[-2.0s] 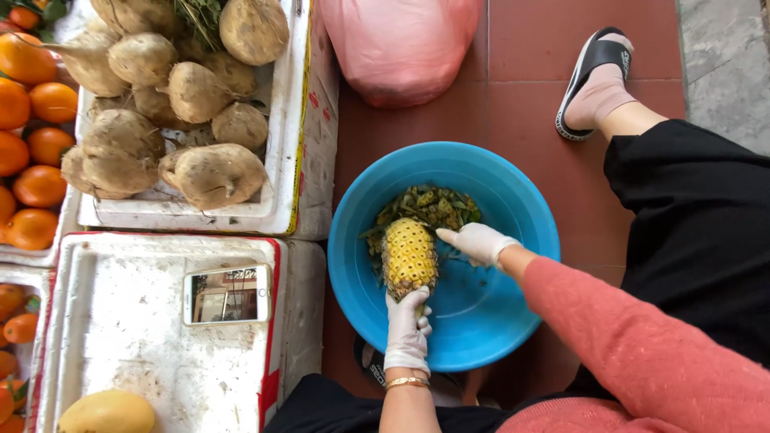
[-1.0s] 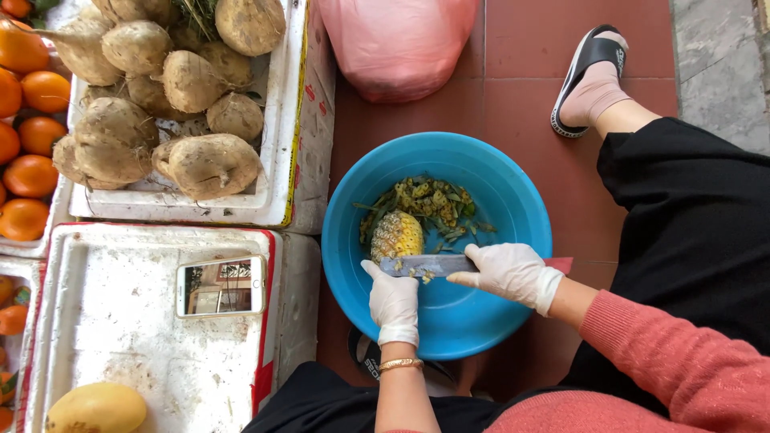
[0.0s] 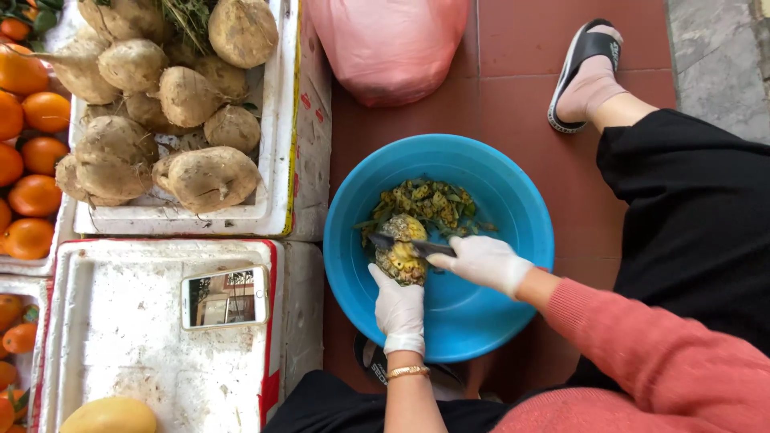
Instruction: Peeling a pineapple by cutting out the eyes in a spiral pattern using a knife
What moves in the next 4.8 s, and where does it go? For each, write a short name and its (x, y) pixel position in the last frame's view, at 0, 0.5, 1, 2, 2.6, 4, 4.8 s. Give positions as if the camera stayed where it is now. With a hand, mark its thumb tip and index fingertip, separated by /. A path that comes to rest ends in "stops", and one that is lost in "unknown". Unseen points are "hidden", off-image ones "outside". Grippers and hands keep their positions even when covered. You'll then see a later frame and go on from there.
knife with a red handle: (419, 247) (419, 228) (421, 224) (435, 231) (421, 239) (431, 236) (455, 210)
left hand: (411, 288)/(372, 265) (412, 291)/(374, 269) (413, 303)/(371, 275) (419, 285)/(373, 271) (419, 284)/(373, 271) (421, 285)/(373, 268) (403, 266)/(387, 278)
right hand: (430, 256)/(462, 263) (422, 239)/(453, 251) (427, 227)/(460, 255) (445, 252)/(448, 257) (428, 250)/(457, 256) (436, 252)/(469, 255) (459, 213)/(469, 244)

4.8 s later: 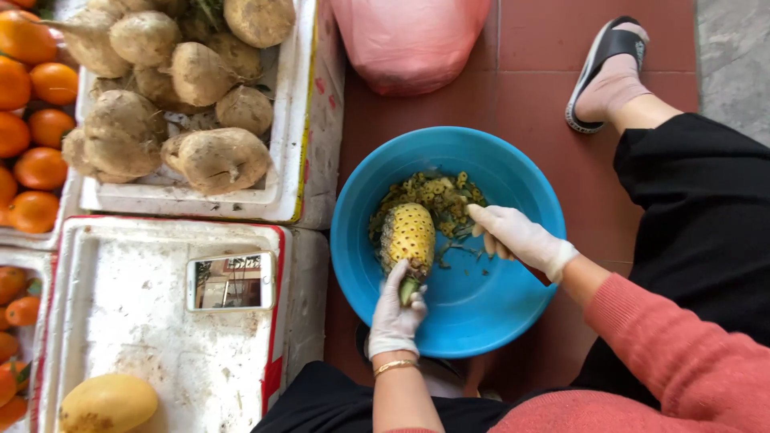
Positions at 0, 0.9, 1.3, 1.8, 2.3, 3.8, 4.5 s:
knife with a red handle: (464, 204) (427, 249) (440, 252) (439, 232) (432, 224) (436, 258) (440, 259)
left hand: (410, 259)/(392, 272) (425, 274)/(377, 267) (422, 274)/(376, 268) (425, 278)/(378, 269) (421, 284)/(376, 272) (413, 276)/(366, 262) (416, 278)/(369, 263)
right hand: (469, 208)/(478, 240) (436, 258)/(468, 259) (445, 259)/(479, 264) (439, 244)/(471, 249) (423, 233)/(455, 243) (461, 273)/(460, 267) (450, 273)/(481, 273)

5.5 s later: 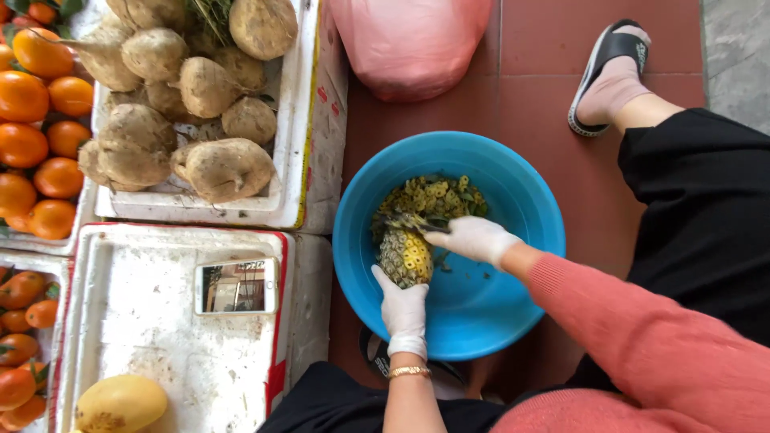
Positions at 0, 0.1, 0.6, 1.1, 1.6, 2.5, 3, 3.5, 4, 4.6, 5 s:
pineapple: (405, 254) (405, 254) (404, 248) (402, 245) (404, 249) (399, 238) (397, 236) (401, 241) (397, 243) (402, 249) (404, 250)
knife with a red handle: (431, 227) (436, 234) (428, 212) (433, 249) (425, 233) (438, 267) (429, 258) (445, 262) (423, 227) (428, 241) (428, 226)
left hand: (424, 287)/(376, 267) (425, 286)/(376, 267) (423, 285)/(375, 266) (419, 275)/(371, 265) (421, 278)/(373, 265) (408, 261)/(367, 258) (403, 260)/(364, 257) (407, 282)/(369, 262) (407, 281)/(370, 258) (410, 282)/(371, 262) (414, 288)/(373, 264)
right hand: (422, 238)/(455, 247) (430, 240)/(463, 250) (437, 230)/(459, 249) (440, 263)/(471, 265) (425, 240)/(459, 248) (455, 282)/(485, 273) (437, 268)/(471, 260) (457, 276)/(485, 273) (421, 239)/(453, 252) (428, 252)/(460, 256) (420, 234)/(447, 235)

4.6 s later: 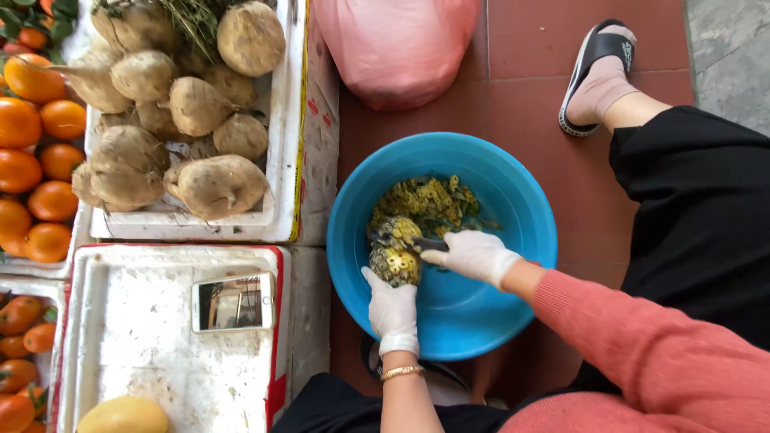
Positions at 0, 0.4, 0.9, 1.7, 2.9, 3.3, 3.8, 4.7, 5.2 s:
knife with a red handle: (421, 243) (421, 228) (410, 220) (435, 234) (416, 234) (426, 234) (410, 222) (414, 243) (417, 215)
left hand: (405, 285)/(365, 266) (409, 290)/(367, 268) (413, 297)/(369, 273) (419, 275)/(399, 273) (417, 280)/(379, 273) (418, 287)/(374, 278) (418, 294)/(374, 280) (411, 277)/(377, 274) (411, 279)/(377, 272)
right hand: (422, 254)/(454, 256) (412, 236)/(441, 236) (416, 226)/(449, 248) (436, 247)/(469, 263) (415, 244)/(448, 249) (421, 243)/(455, 249) (446, 243)/(433, 236) (421, 254)/(453, 255) (420, 218)/(448, 240)

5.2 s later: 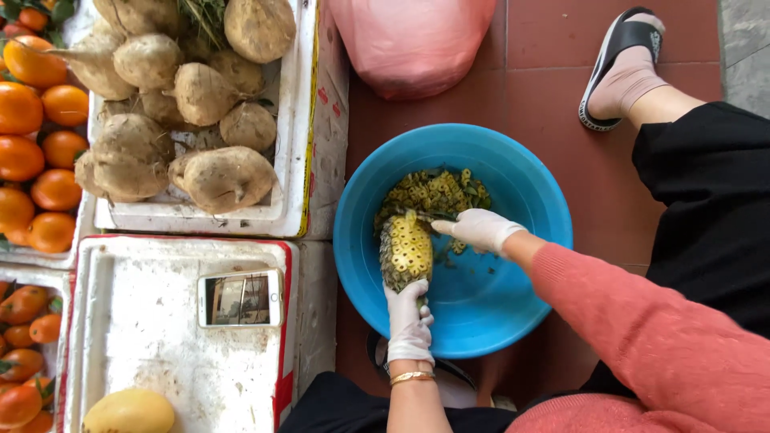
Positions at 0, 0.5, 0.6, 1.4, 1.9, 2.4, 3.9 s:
knife with a red handle: (433, 218) (450, 265) (448, 264) (439, 229) (434, 236) (436, 239) (431, 227)
left hand: (426, 282)/(390, 273) (424, 283)/(407, 277) (423, 282)/(406, 277) (423, 281)/(405, 276) (419, 283)/(410, 279) (417, 287)/(418, 284) (418, 298)/(419, 295)
right hand: (437, 221)/(464, 243) (463, 280)/(495, 279) (459, 275)/(490, 273) (438, 243)/(469, 248) (443, 251)/(470, 254) (444, 255)/(472, 263) (437, 233)/(471, 246)

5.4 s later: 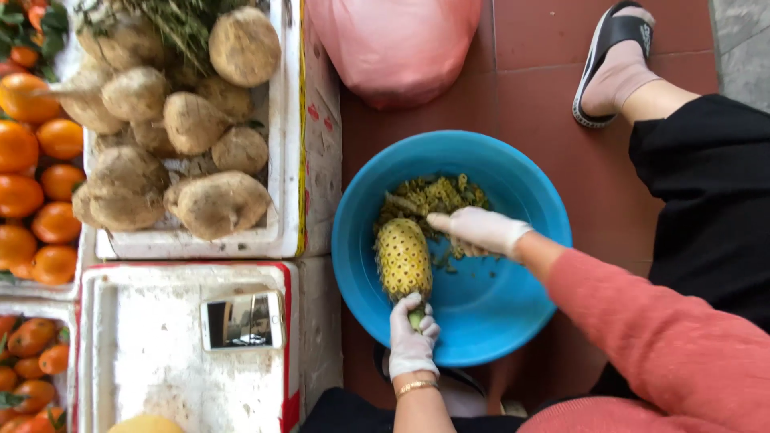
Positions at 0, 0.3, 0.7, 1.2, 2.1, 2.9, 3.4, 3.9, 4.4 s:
knife with a red handle: (421, 212) (453, 234) (445, 274) (427, 230) (419, 246) (424, 241) (425, 233) (418, 230) (430, 265)
left hand: (414, 302)/(416, 304) (421, 298)/(373, 274) (409, 283)/(365, 269) (414, 296)/(371, 274) (409, 293)/(369, 274) (418, 297)/(374, 275) (419, 302)/(375, 279) (420, 302)/(374, 279) (418, 295)/(376, 277)
right hand: (434, 222)/(464, 251) (462, 243)/(491, 265) (465, 288)/(493, 278) (428, 248)/(461, 256) (420, 259)/(455, 266) (425, 252)/(457, 258) (420, 249)/(456, 258) (427, 240)/(462, 264) (441, 270)/(476, 278)

